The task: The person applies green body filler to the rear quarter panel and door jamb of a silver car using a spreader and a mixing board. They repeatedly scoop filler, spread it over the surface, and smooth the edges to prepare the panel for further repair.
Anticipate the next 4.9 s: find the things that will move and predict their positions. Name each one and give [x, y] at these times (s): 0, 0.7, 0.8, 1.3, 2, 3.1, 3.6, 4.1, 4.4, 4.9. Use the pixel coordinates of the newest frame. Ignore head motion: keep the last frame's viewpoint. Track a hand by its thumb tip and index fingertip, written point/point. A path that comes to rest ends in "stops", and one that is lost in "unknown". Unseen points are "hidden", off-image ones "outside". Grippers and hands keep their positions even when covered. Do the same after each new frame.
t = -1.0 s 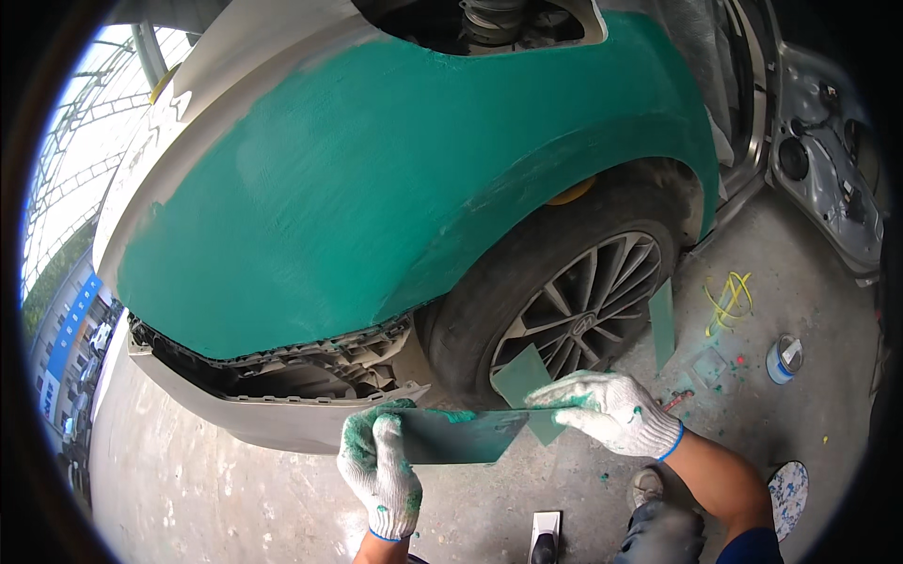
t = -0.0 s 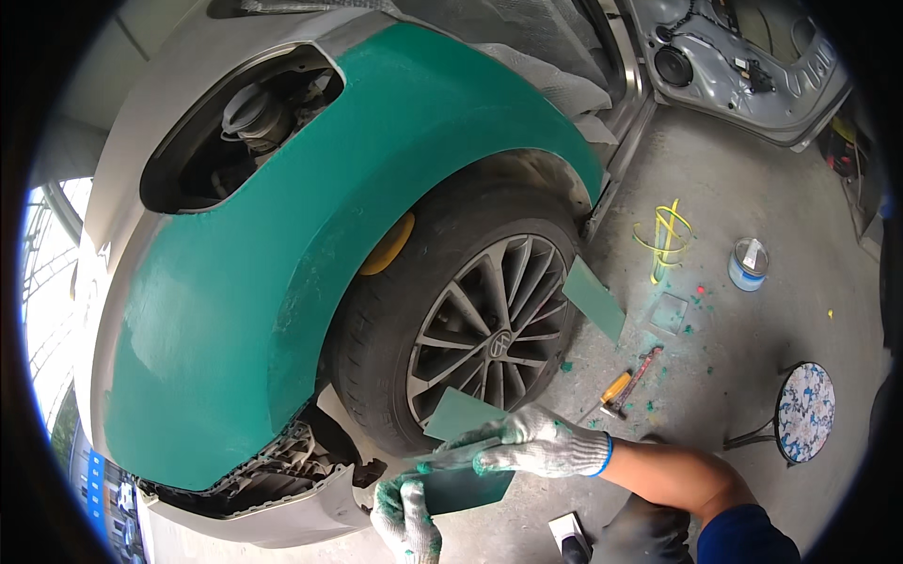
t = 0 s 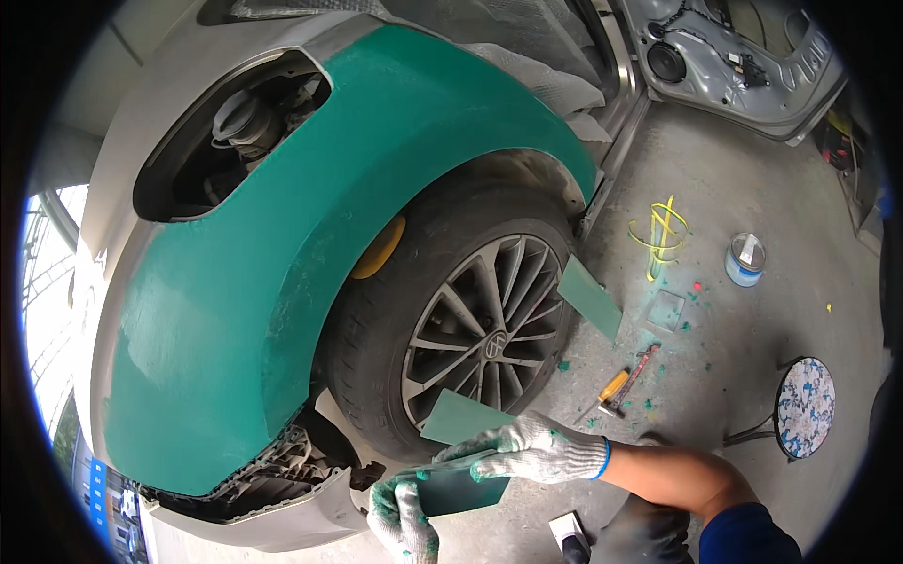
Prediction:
dark rectangular metal spreader: [459, 491] [516, 426] [528, 430] [508, 411] [508, 416] [433, 523] [434, 528] [426, 533] stops
gray metal spreader with green filler: [460, 462] [551, 405] [561, 388] [534, 388] [513, 200] [445, 143] [441, 142] [444, 176] [472, 172] [471, 206]
left hand: [403, 485]/[407, 484] [526, 437]/[520, 429] [536, 437]/[525, 430] [455, 395]/[458, 394] [459, 421]/[467, 416] [361, 511]/[379, 507] [358, 516]/[375, 510] [350, 519]/[367, 513] stops
right hand: [482, 467]/[469, 453] [557, 386]/[552, 390] [568, 371]/[562, 373] [568, 379]/[560, 371] [524, 204]/[521, 196] [451, 171]/[447, 134] [452, 164]/[446, 133] [452, 202]/[451, 164] [472, 194]/[477, 172] [478, 227]/[481, 200]

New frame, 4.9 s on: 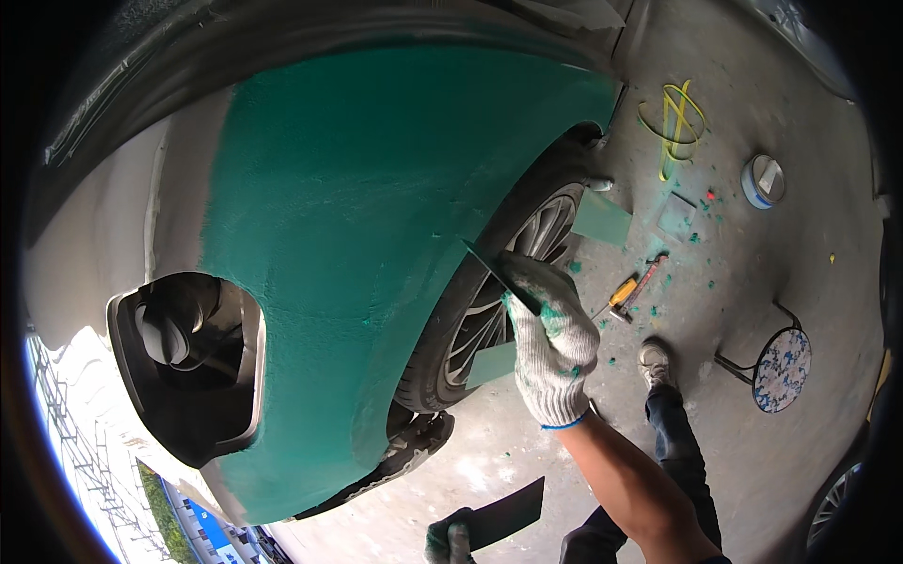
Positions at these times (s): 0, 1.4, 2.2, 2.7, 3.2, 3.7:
dark rectangular metal spreader: [502, 516] [541, 470] [689, 402] [690, 284] [728, 323] [759, 343]
gray metal spreader with green filler: [499, 276] [571, 425] [715, 452] [725, 327] [779, 254] [780, 311]
left hand: [457, 521]/[463, 508] [477, 463]/[485, 451] [701, 479]/[686, 465] [711, 330]/[704, 311] [744, 316]/[724, 317] [780, 337]/[764, 335]
right hand: [512, 305]/[513, 274] [597, 430]/[579, 415] [712, 431]/[708, 432] [720, 318]/[711, 320] [785, 240]/[772, 233] [779, 303]/[768, 294]

